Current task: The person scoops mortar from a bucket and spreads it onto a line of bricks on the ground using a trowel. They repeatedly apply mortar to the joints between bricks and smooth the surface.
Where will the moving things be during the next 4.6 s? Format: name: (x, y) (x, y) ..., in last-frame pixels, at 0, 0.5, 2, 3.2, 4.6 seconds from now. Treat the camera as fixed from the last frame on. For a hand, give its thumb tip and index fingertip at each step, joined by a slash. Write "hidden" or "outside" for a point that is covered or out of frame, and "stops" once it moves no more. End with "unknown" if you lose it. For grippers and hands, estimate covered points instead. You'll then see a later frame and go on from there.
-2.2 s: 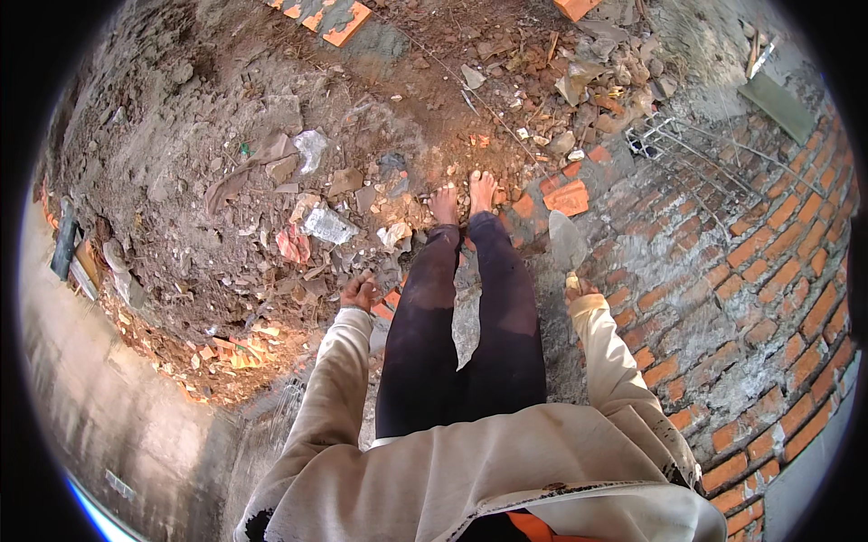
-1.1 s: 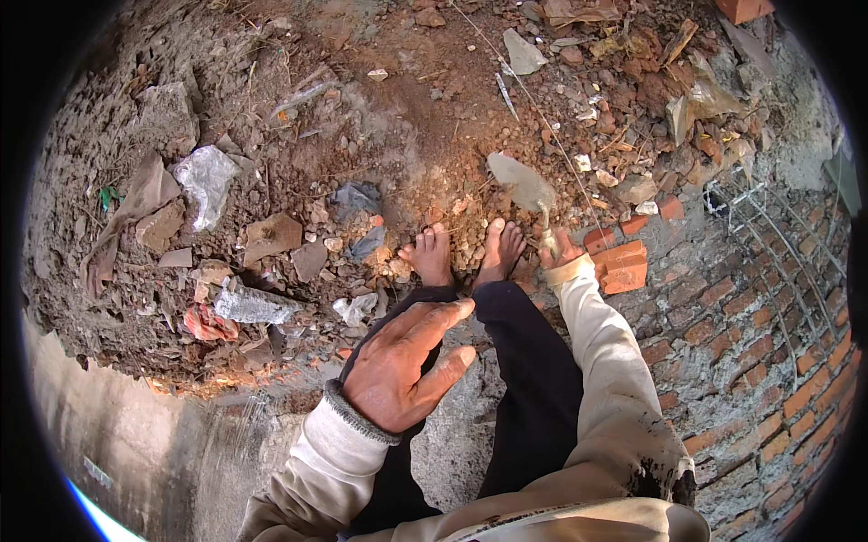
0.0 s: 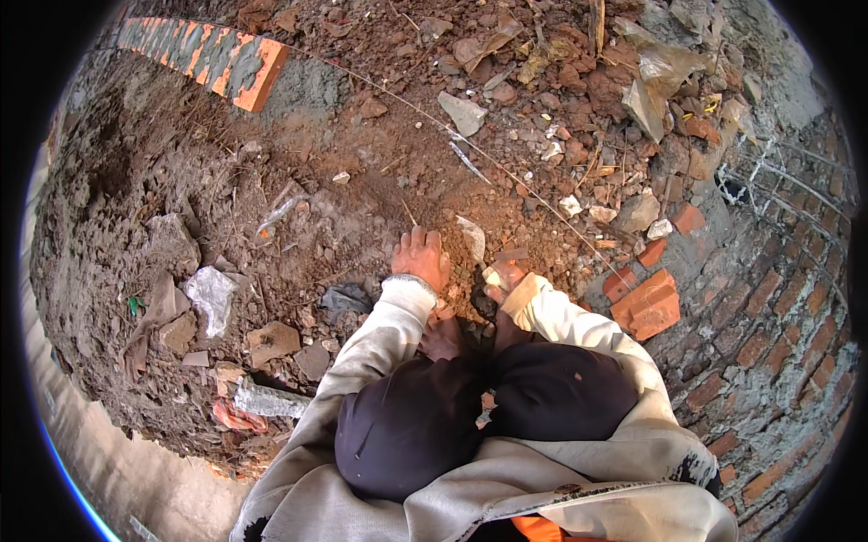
steel trowel with wooden handle: (475, 244) (516, 248) (554, 281) (466, 165) (297, 113)
left hand: (441, 263)/(429, 238) (453, 248)/(449, 229) (525, 282)/(534, 252) (462, 242)/(457, 228) (273, 253)/(267, 240)
right hand: (488, 291)/(487, 271) (549, 301)/(542, 287) (566, 303)/(560, 293) (507, 226)/(509, 198) (378, 187)/(390, 142)

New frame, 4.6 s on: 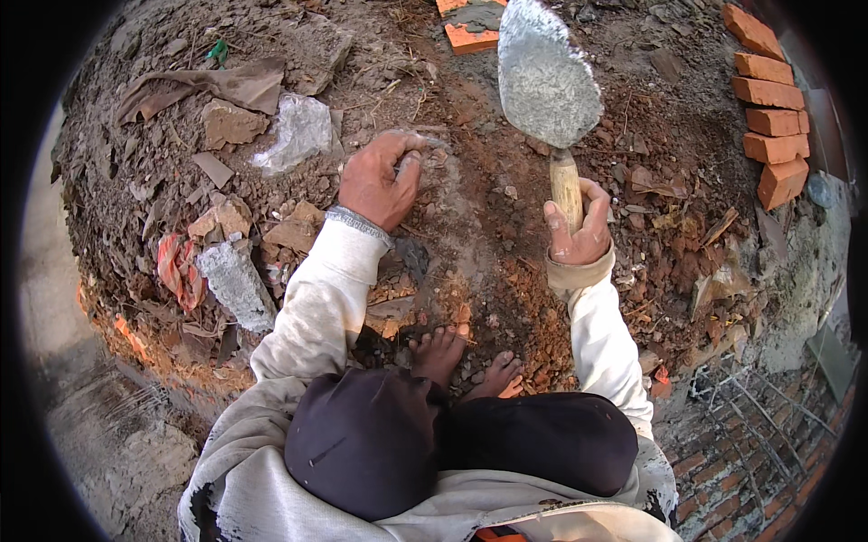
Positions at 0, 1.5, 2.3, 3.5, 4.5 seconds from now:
steel trowel with wooden handle: (553, 102) (594, 150) (692, 235) (553, 159) (492, 170)
right hand: (552, 206)/(580, 187) (525, 212)/(544, 194) (540, 216)/(557, 198) (599, 212)/(613, 196) (522, 214)/(544, 203)

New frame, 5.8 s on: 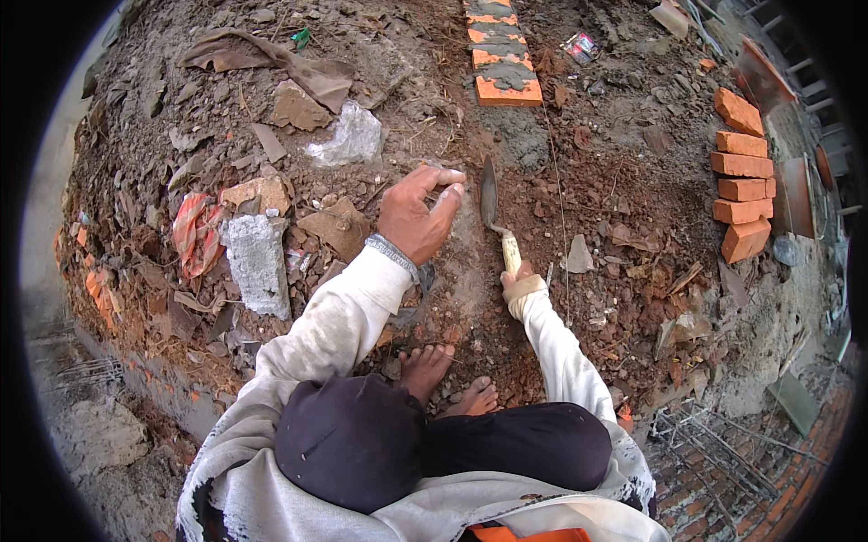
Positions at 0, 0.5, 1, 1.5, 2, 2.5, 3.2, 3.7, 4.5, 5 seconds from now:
steel trowel with wooden handle: (490, 206) (480, 223) (756, 231) (713, 125) (672, 116) (517, 106) (486, 181) (485, 180) (506, 221) (582, 190)
left hand: (451, 189)/(454, 181) (448, 195)/(451, 186) (400, 200)/(402, 190) (387, 203)/(390, 194) (396, 197)/(396, 189) (408, 200)/(410, 192) (414, 201)/(415, 192) (426, 202)/(427, 195) (435, 207)/(435, 198) (467, 215)/(468, 206)
right hand: (504, 270)/(520, 262) (491, 274)/(508, 266) (599, 213)/(616, 179) (576, 154)/(564, 134) (547, 151)/(540, 143) (522, 178)/(528, 175) (497, 246)/(502, 211) (494, 241)/(507, 226) (501, 290)/(514, 269) (534, 241)/(547, 237)

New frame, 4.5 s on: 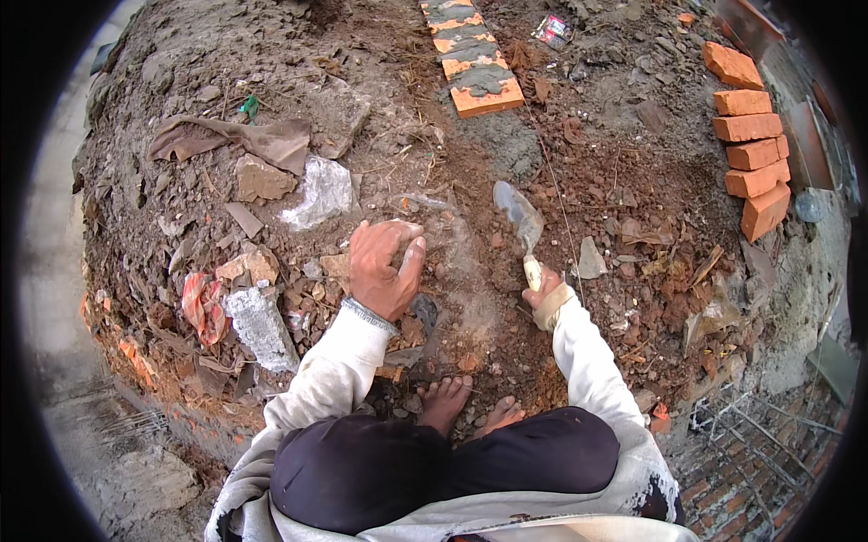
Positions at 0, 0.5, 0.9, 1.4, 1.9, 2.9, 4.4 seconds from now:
steel trowel with wooden handle: (525, 226) (597, 182) (628, 180) (557, 154) (506, 193) (498, 203) (485, 231)
left hand: (426, 240)/(426, 230) (461, 243)/(461, 232) (443, 252)/(442, 241) (457, 250)/(456, 238) (234, 210)/(225, 199) (226, 220)/(224, 211) (218, 234)/(218, 225)
right hand: (528, 300)/(540, 275) (554, 246)/(569, 239) (549, 234)/(560, 225) (552, 253)/(569, 229) (523, 267)/(539, 255) (523, 263)/(538, 256) (527, 278)/(539, 265)

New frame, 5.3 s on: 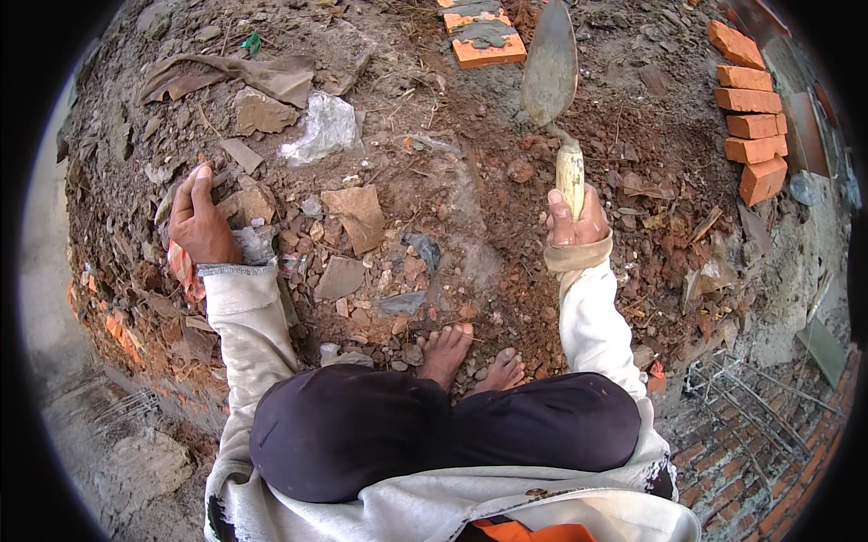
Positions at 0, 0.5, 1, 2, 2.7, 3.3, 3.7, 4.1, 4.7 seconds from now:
steel trowel with wooden handle: (549, 92) (499, 89) (502, 57) (536, 197) (571, 230) (547, 236) (562, 231) (594, 240) (568, 210)
left hand: (202, 174)/(204, 163) (198, 184)/(202, 174) (198, 183)/(203, 173) (192, 176)/(196, 166) (514, 114)/(515, 110) (527, 109)/(530, 90) (544, 151)/(540, 136) (550, 187)/(548, 177) (536, 250)/(536, 236)
right hand: (555, 194)/(567, 193) (516, 178)/(534, 170) (495, 153)/(519, 141) (542, 260)/(539, 250) (551, 296)/(550, 291) (542, 303)/(543, 297) (557, 299)/(559, 291) (578, 311)/(593, 294) (562, 278)/(578, 251)

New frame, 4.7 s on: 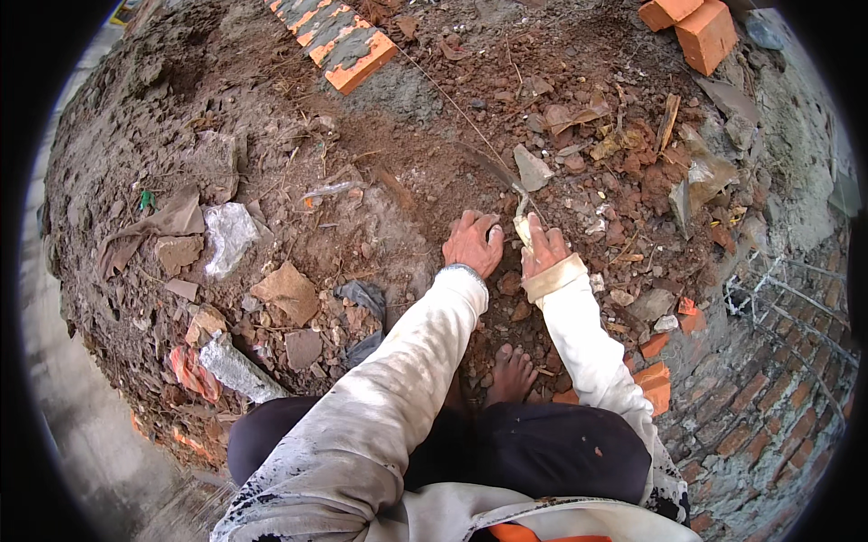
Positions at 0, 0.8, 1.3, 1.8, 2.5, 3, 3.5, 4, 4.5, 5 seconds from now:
steel trowel with wooden handle: (505, 178) (523, 255) (546, 341) (603, 333) (814, 176) (548, 318) (537, 354) (722, 282) (700, 224) (539, 325)
left hand: (495, 233)/(491, 217) (479, 249)/(473, 242) (510, 293)/(481, 275) (585, 262)/(569, 228) (539, 218)/(517, 178) (535, 344)/(500, 287) (532, 322)/(519, 293) (741, 254)/(757, 202) (491, 239)/(473, 209) (524, 321)/(519, 314)
right hand: (531, 252)/(537, 217) (571, 309)/(565, 271) (550, 357)/(544, 329) (609, 355)/(601, 323) (761, 239)/(792, 222) (557, 379)/(561, 351) (535, 372)/(533, 346) (714, 305)/(725, 271) (649, 319)/(680, 287) (564, 376)/(560, 341)

